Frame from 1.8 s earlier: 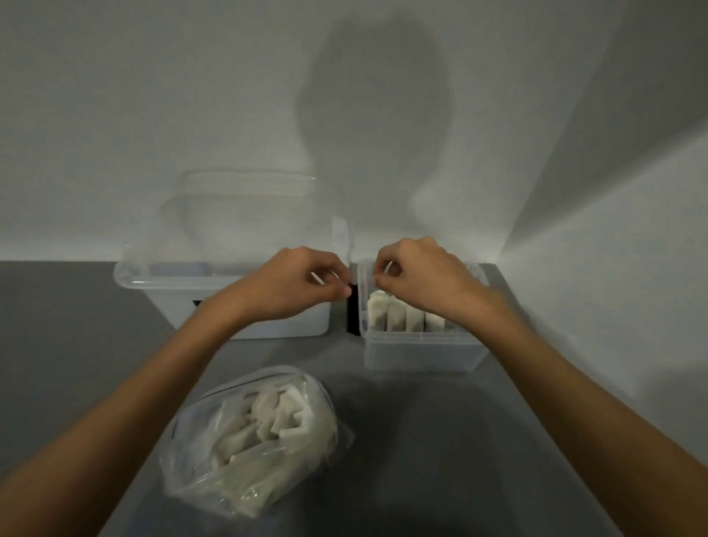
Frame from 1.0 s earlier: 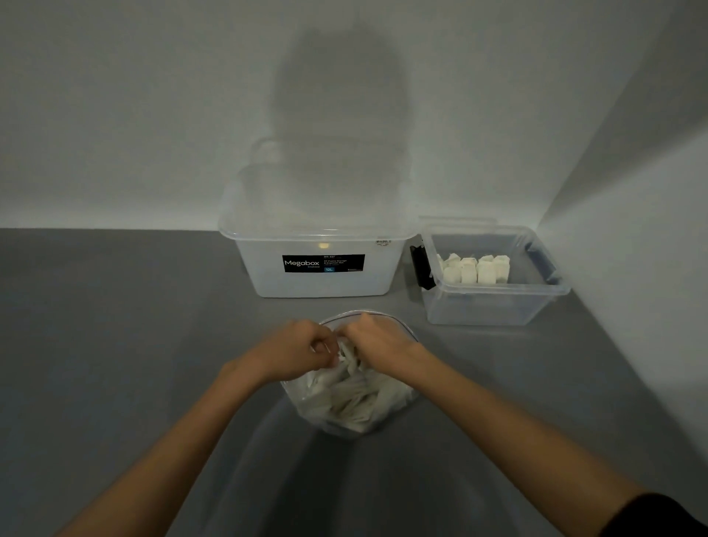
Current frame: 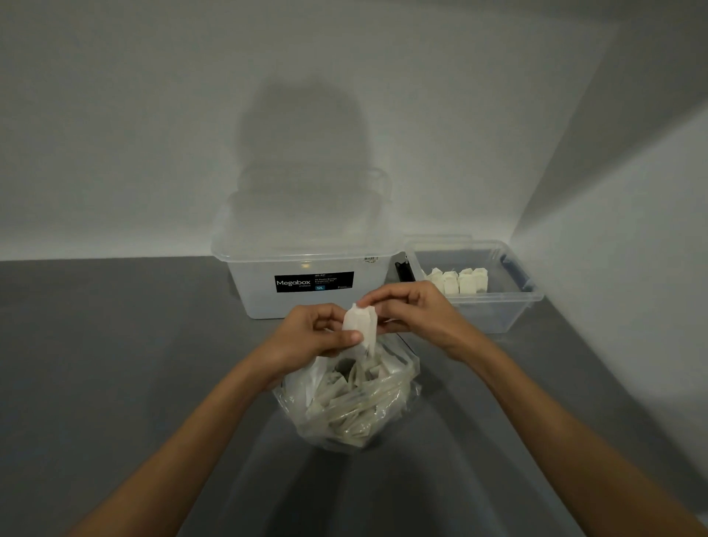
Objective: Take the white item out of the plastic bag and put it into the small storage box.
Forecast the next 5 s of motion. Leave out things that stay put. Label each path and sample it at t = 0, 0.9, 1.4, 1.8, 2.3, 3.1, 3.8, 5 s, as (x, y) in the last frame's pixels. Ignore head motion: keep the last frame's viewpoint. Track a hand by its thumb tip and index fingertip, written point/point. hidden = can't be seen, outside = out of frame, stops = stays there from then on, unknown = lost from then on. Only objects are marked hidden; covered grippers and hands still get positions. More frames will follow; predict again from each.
white sachet: (358, 326) (428, 256) (487, 247) (475, 277) (470, 292) (472, 289) (502, 275) hidden
white sachet: (368, 331) (466, 257) (502, 262) (491, 284) (486, 292) (490, 290) (519, 275) hidden
left hand: (359, 339)/(359, 327) (423, 248)/(421, 251) (479, 241)/(478, 241) (466, 273)/(462, 272) (465, 288)/(460, 283) (464, 283)/(456, 275) (434, 259)/(434, 255) (328, 317)/(333, 318)
right hand: (375, 309)/(360, 305) (469, 253)/(463, 246) (503, 250)/(499, 252) (488, 262)/(482, 265) (482, 271)/(480, 271) (486, 267)/(480, 267) (457, 246)/(448, 247) (362, 345)/(358, 344)

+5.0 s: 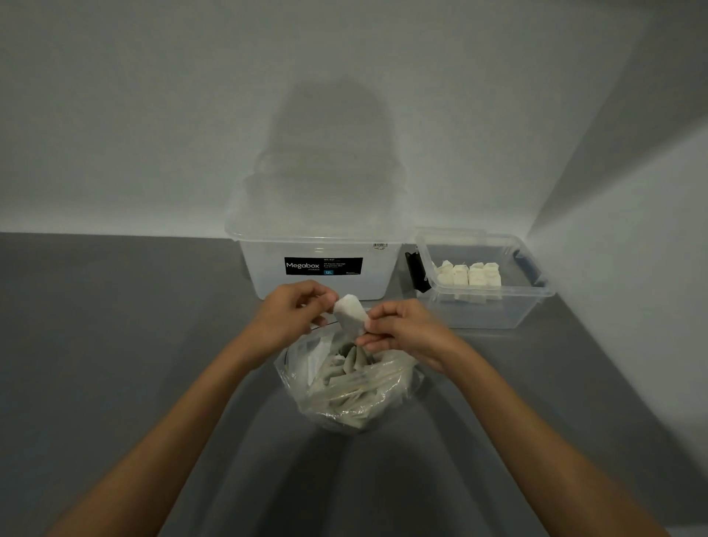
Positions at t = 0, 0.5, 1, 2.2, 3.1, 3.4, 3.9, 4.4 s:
white sachet: (351, 314) (331, 328) (323, 330) (473, 268) (457, 279) (448, 287) (447, 291) (458, 279)
white sachet: hidden hidden hidden (471, 238) (490, 275) (477, 286) (473, 288) (479, 280)
left hand: (334, 296)/(339, 299) (324, 307)/(332, 300) (303, 314)/(319, 313) (460, 262)/(462, 264) (456, 267)/(455, 266) (445, 270)/(445, 271) (442, 270)/(440, 268) (464, 253)/(461, 249)
right hand: (365, 328)/(361, 326) (371, 341)/(354, 346) (349, 348)/(342, 349) (472, 230)/(467, 236) (490, 260)/(484, 265) (476, 271)/(470, 274) (471, 268)/(469, 273) (483, 240)/(477, 248)

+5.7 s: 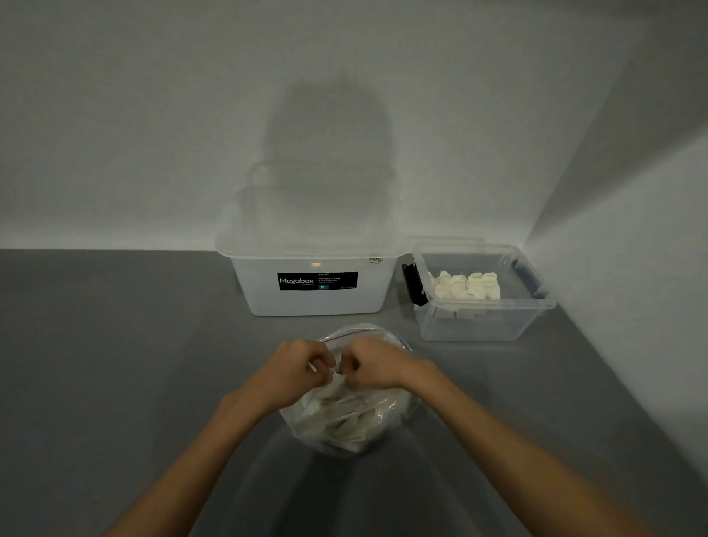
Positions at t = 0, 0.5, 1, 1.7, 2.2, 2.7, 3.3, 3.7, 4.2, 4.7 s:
white sachet: hidden (343, 339) (335, 342) (309, 346) (382, 302) (455, 272) (465, 278) (461, 288) (455, 290) (452, 293)
white sachet: hidden hidden hidden (347, 369) (393, 299) (484, 257) (506, 281) (494, 291) (499, 291) (504, 297)
left hand: (323, 374)/(333, 367) (339, 345)/(340, 345) (328, 337)/(331, 331) (299, 328)/(304, 321) (380, 295)/(382, 296) (467, 261)/(465, 254) (471, 266)/(478, 267) (481, 271)/(474, 279) (465, 275)/(465, 260) (434, 262)/(438, 254)
right hand: (350, 377)/(346, 375) (348, 323)/(348, 322) (352, 327)/(342, 326) (362, 361)/(359, 365) (398, 318)/(398, 312) (482, 249)/(483, 245) (512, 267)/(503, 266) (491, 270)/(484, 275) (488, 262)/(479, 266) (455, 273)/(452, 274)

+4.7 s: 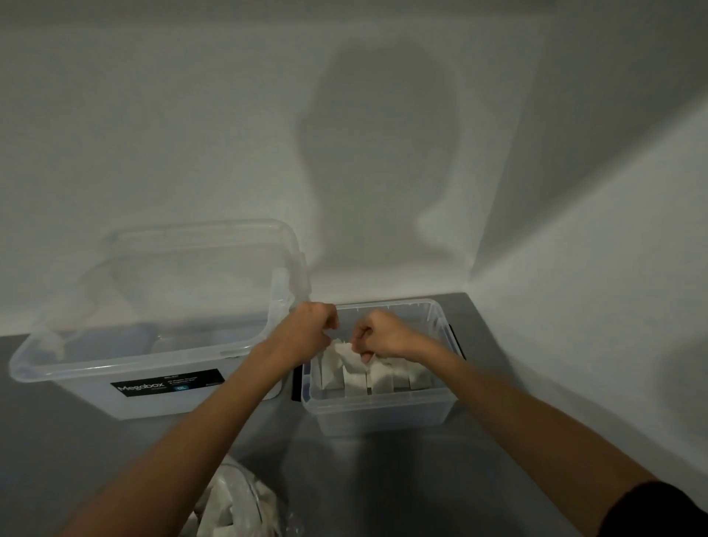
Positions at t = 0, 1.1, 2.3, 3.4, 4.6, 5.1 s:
white sachet: hidden hidden hidden (102, 525) (101, 507) (153, 404)
white sachet: hidden hidden hidden hidden (150, 491) (226, 449)
left hand: (327, 338)/(335, 325) (330, 339)/(337, 323) (144, 527)/(163, 514) (93, 503)/(102, 503) (92, 513)/(117, 497) (144, 405)/(155, 403)
right hand: (357, 347)/(354, 348) (359, 304)/(355, 311) outside outside (150, 476)/(141, 466) (248, 425)/(219, 434)

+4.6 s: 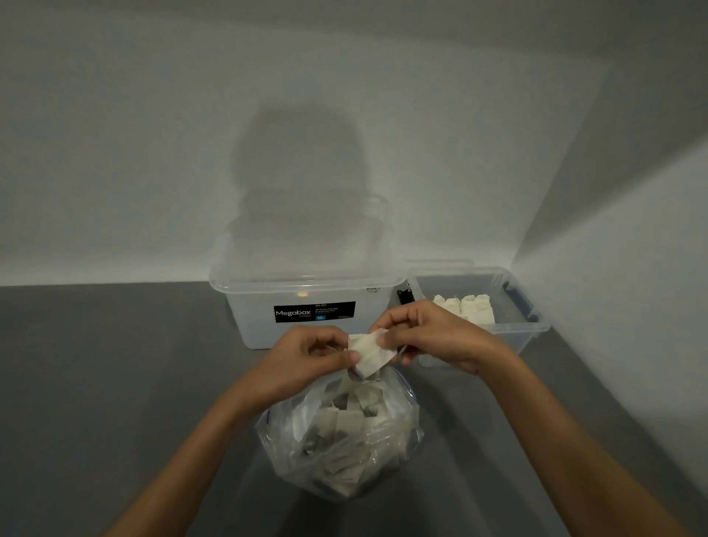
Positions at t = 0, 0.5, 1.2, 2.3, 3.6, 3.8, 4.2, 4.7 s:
white sachet: (363, 352) (380, 294) (460, 274) (436, 326) (463, 315) (463, 315) (463, 315) hidden
white sachet: (378, 352) (422, 329) (492, 271) (465, 323) (487, 276) (497, 272) (493, 266) (491, 283)
left hand: (358, 355)/(362, 352) (366, 298)/(370, 298) (448, 265)/(447, 256) (422, 301)/(415, 302) (476, 285)/(466, 274) (487, 282)/(483, 280) (479, 271)/(481, 273) (482, 288)/(490, 291)
right hand: (379, 341)/(367, 338) (433, 317)/(416, 321) (507, 264)/(503, 269) (446, 312)/(442, 309) (485, 277)/(470, 265) (494, 271)/(480, 262) (493, 260)/(480, 254) (486, 274)/(478, 272)

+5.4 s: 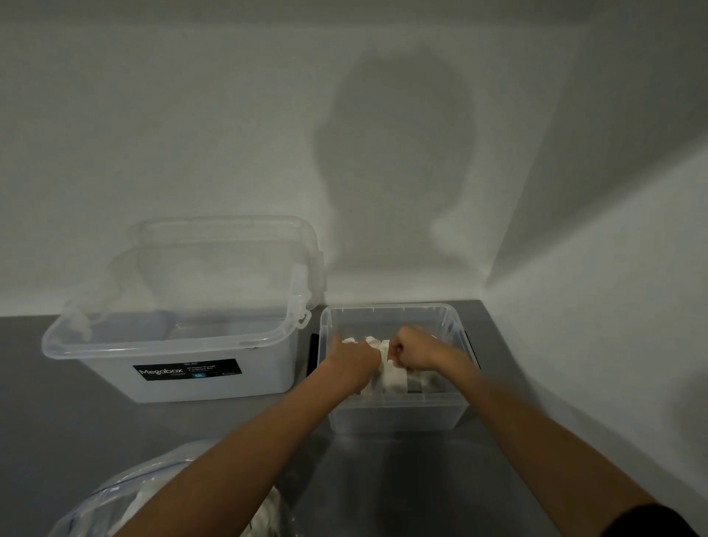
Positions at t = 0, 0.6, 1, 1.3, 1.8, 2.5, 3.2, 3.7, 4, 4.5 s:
white sachet: hidden hidden hidden hidden hidden (121, 484) (112, 492) (114, 505) (78, 506) (77, 521)
white sachet: hidden hidden hidden hidden hidden hidden hidden hidden (166, 528) (115, 522)
left hand: (355, 370)/(368, 352) (369, 357)/(378, 356) (272, 379)/(286, 370) (147, 465)/(158, 465) (120, 517)/(137, 506) (94, 492)/(109, 471) (94, 464)/(112, 448) (99, 481)/(115, 473) (71, 474)/(73, 472) (89, 509)/(106, 498)
right hand: (400, 357)/(393, 360) (403, 336)/(400, 341) (276, 355)/(266, 354) (154, 485)/(152, 496) (190, 502)/(188, 501) (122, 506)/(132, 486) (132, 475)/(112, 474) (180, 521)/(180, 506) (178, 518)/(175, 521) (111, 499)/(112, 495)

